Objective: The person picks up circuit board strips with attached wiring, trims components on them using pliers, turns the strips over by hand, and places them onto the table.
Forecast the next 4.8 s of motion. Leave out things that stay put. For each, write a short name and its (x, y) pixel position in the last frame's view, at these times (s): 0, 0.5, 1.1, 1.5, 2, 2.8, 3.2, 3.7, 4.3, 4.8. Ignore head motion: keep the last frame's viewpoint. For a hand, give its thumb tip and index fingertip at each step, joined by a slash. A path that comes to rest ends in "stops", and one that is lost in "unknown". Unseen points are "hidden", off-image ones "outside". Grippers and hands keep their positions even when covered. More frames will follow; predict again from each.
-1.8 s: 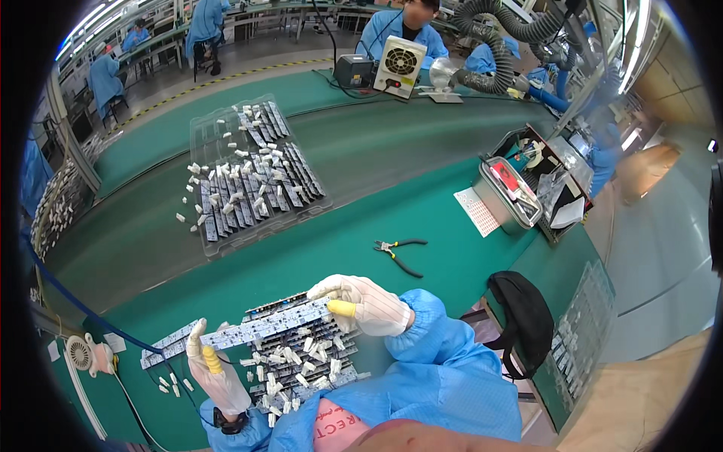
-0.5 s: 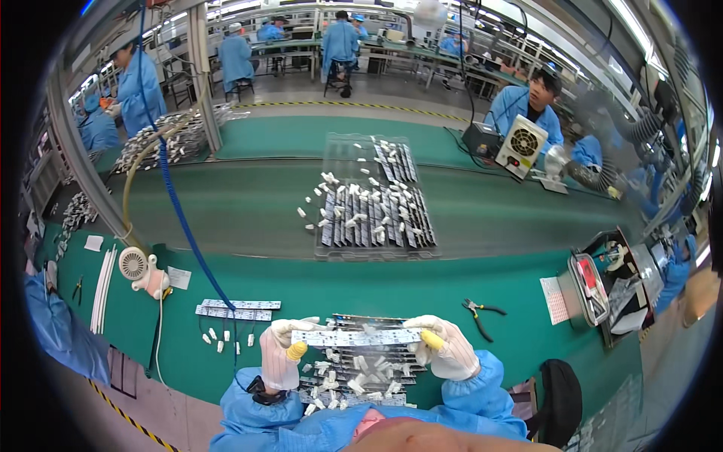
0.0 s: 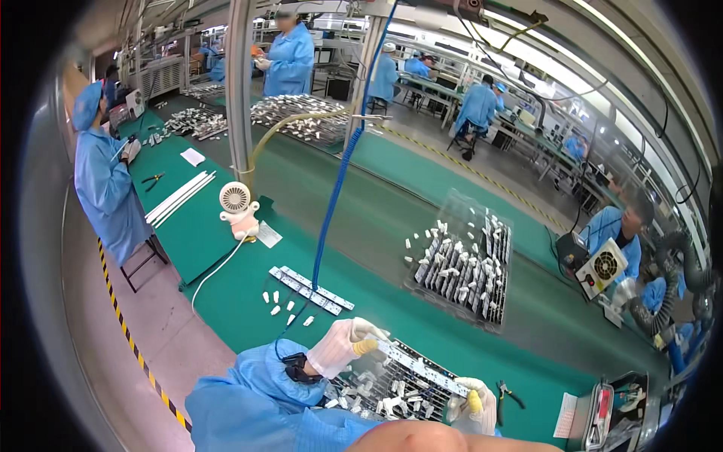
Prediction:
white LED circuit board strip with wires: (421, 368) (424, 372) (409, 373) (413, 373) (414, 370) (408, 369) (413, 370) (362, 372) (390, 373) (375, 356)
left hand: (379, 342)/(383, 338) (381, 348)/(384, 341) (371, 346)/(370, 342) (370, 344)/(370, 336) (374, 342)/(373, 333) (370, 340)/(373, 329) (372, 342)/(375, 330) (308, 342)/(324, 343) (338, 361)/(351, 358) (319, 349)/(335, 345)
right hand: (468, 390)/(455, 383) (481, 392)/(464, 384) (465, 398)/(452, 385) (465, 397)/(452, 385) (464, 396)/(452, 382) (453, 396)/(444, 382) (468, 399)/(450, 382) (415, 438)/(452, 395) (408, 437)/(444, 402) (418, 425)/(450, 398)

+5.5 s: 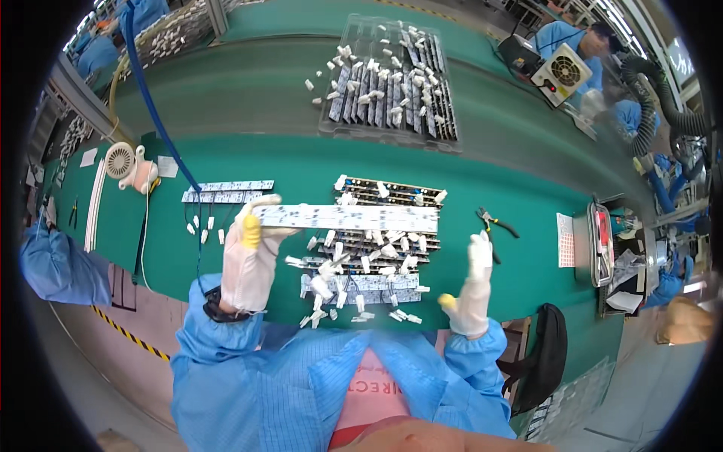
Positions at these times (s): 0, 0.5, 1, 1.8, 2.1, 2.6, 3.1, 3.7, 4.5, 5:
white LED circuit board strip with wires: (346, 217) (372, 244) (367, 247) (375, 253) (377, 254) (376, 249) (377, 247) (381, 254) (378, 254) (379, 249)
left hand: (244, 213)/(273, 198) (302, 242)/(300, 218) (301, 242)/(300, 216) (309, 261)/(308, 233) (309, 259)/(307, 230) (308, 251)/(309, 225) (306, 248)/(303, 220) (326, 271)/(316, 240) (320, 275)/(314, 238) (317, 259)/(314, 227)
right hand: (437, 292)/(475, 242) (429, 249)/(421, 231) (425, 254)/(417, 234) (452, 257)/(439, 233) (449, 260)/(438, 237) (443, 256)/(432, 236) (446, 255)/(431, 233) (463, 252)/(447, 232) (467, 249)/(453, 228) (473, 240)/(446, 213)

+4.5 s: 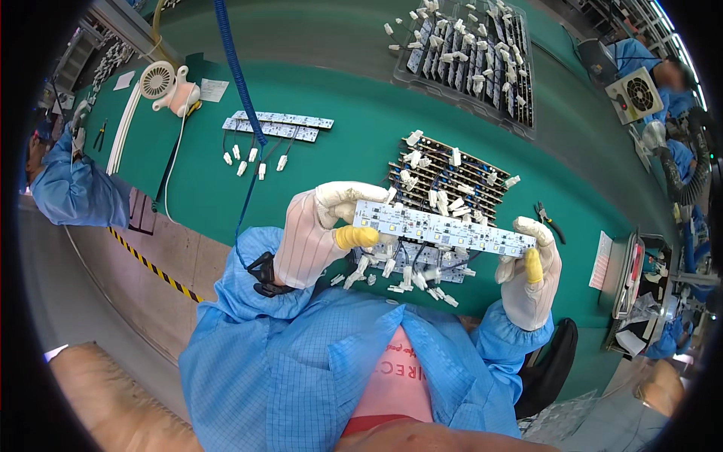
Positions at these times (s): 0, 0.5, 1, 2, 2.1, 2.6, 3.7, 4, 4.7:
white LED circuit board strip with wires: (445, 231) (449, 225) (449, 227) (443, 233) (442, 231) (443, 232) (430, 224) (432, 225) (426, 215)
left hand: (379, 240)/(375, 195) (382, 222)/(382, 184) (351, 198)/(387, 171) (380, 257)/(380, 204) (379, 258)/(376, 204) (375, 249)/(369, 199) (346, 208)/(347, 173) (331, 197)/(330, 163) (329, 188)/(327, 154)
right hand: (535, 250)/(520, 221) (543, 242)/(519, 204) (541, 253)/(520, 218) (538, 246)/(524, 217) (544, 247)/(526, 217) (538, 253)/(530, 222) (527, 259)/(515, 217) (520, 256)/(510, 219) (535, 262)/(507, 213)

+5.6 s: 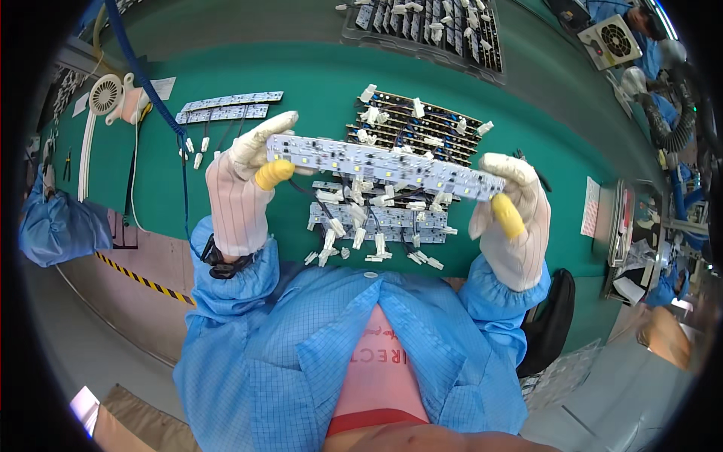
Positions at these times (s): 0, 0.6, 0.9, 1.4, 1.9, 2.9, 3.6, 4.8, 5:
white LED circuit board strip with wires: (384, 166) (388, 169) (387, 164) (390, 173) (375, 166) (376, 164) (242, 82) (240, 89) (240, 89)
left hand: (301, 160)/(288, 117) (294, 143)/(291, 115) (282, 144)/(292, 124) (308, 194)/(305, 139) (281, 126)/(285, 101) (258, 126)/(282, 125) (184, 95)/(191, 78) (342, 200)/(333, 131) (332, 205)/(327, 153)
right hand: (507, 204)/(488, 159) (502, 214)/(489, 165) (512, 188)/(486, 160) (516, 203)/(486, 149) (486, 214)/(466, 162) (486, 171)/(461, 178) (500, 127)/(499, 102) (502, 163)/(488, 153) (529, 173)/(497, 151)

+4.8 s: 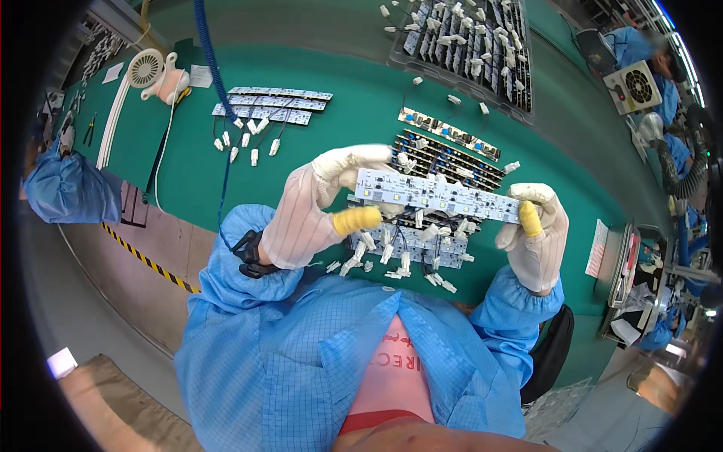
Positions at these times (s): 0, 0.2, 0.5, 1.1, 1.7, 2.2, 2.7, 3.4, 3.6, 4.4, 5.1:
white LED circuit board strip with wires: (438, 195) (444, 203) (444, 201) (431, 200) (453, 238) (447, 238) (436, 227) (410, 204) (431, 201) (429, 201) (428, 194)
black and yellow cutting pliers: hidden hidden hidden (540, 209) (439, 221) (454, 217) (495, 189) (549, 214) stops
left hand: (381, 216)/(380, 151) (373, 220)/(370, 171) (372, 216)/(367, 177) (355, 186)/(349, 161) (404, 244)/(390, 198) (391, 240)/(372, 199) (382, 215)/(373, 183) (310, 164)/(320, 154) (343, 205)/(339, 163) (347, 208)/(344, 157) (336, 176)/(334, 160)
right hand: (524, 200)/(512, 189) (548, 211)/(520, 188) (551, 218)/(523, 190) (531, 219)/(558, 191) (440, 242)/(461, 190) (449, 238)/(466, 195) (491, 206)/(496, 188) (535, 242)/(504, 202) (524, 216)/(510, 187) (536, 227)/(522, 188) unknown

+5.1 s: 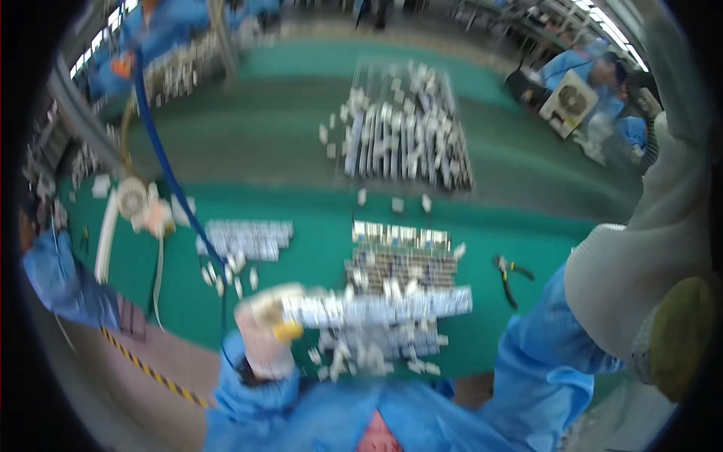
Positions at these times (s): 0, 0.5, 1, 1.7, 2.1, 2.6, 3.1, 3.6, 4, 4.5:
white LED circuit board strip with wires: (378, 307) hidden hidden (386, 321) (381, 290) (386, 294) (391, 314) stops
black and yellow cutting pliers: (508, 275) (508, 275) (508, 275) (508, 275) (508, 275) (508, 276) (422, 311) (417, 313) (425, 303) (452, 310)
left hand: (300, 309)/(299, 294) (303, 320)/(302, 294) (307, 308)/(311, 293) (302, 316)/(303, 301) (293, 288)/(297, 273) (320, 296)/(313, 280) (340, 330)/(330, 297) (339, 332)/(331, 295) (340, 323)/(332, 294) (325, 320)/(319, 286)

